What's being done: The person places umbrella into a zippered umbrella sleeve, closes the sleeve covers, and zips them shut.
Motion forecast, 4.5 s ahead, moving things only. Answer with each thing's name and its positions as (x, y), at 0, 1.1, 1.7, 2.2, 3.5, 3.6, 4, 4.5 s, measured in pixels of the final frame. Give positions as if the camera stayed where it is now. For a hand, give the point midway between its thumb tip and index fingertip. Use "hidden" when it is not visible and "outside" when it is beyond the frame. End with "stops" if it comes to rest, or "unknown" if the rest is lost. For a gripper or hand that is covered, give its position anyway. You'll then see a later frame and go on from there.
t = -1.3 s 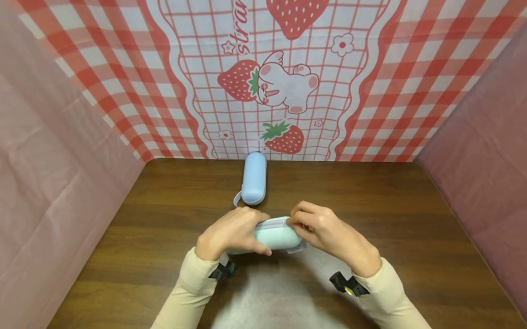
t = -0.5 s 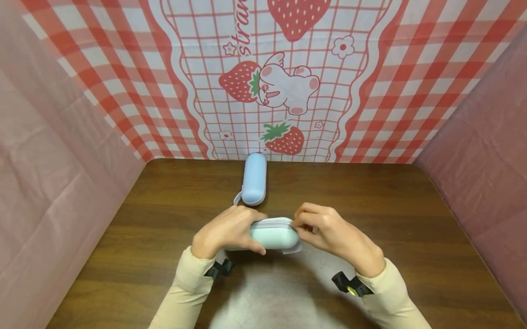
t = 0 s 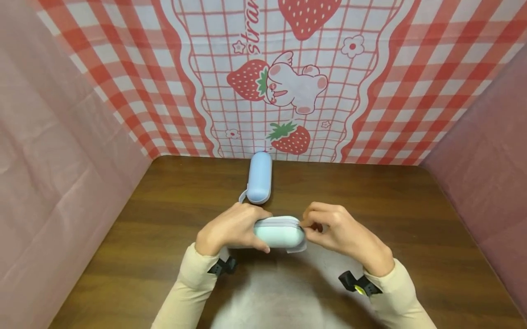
left hand: (276, 240) (280, 235) (285, 232) (287, 232) (281, 234) (280, 234) (279, 232) (278, 230)
right hand: (308, 229) (303, 218) stops

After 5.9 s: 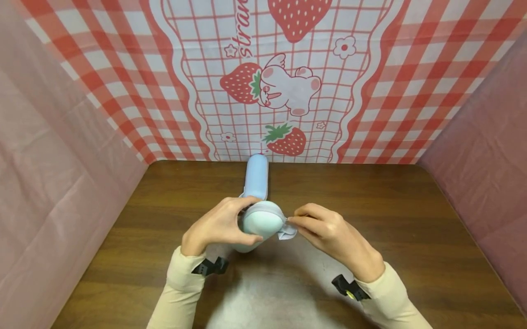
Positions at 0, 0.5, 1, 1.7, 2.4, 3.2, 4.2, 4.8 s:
mint green zippered umbrella case: (259, 225) (260, 224) (261, 225) (262, 226) (266, 230) (267, 231) (270, 243) (281, 245)
left hand: (268, 221) (269, 219) (270, 219) (270, 219) (274, 222) (275, 223) (289, 237) (268, 235)
right hand: (295, 223) (295, 223) (295, 224) (297, 227) (301, 229) (301, 228) (296, 230) (310, 241)

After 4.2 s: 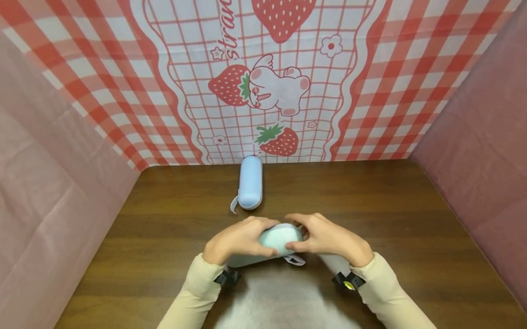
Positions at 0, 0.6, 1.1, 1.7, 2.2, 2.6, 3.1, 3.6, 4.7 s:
mint green zippered umbrella case: (265, 245) (276, 246) (292, 245) (301, 239) (298, 232) (295, 226) (288, 211) (285, 196) (283, 183)
left hand: (284, 238) (263, 237) (273, 230) (283, 218) (283, 208) (288, 204) (289, 194) (287, 184) (284, 171)
right hand: (290, 231) (305, 241) (322, 247) (325, 247) (316, 244) (308, 242) (295, 229) (290, 210) (287, 196)

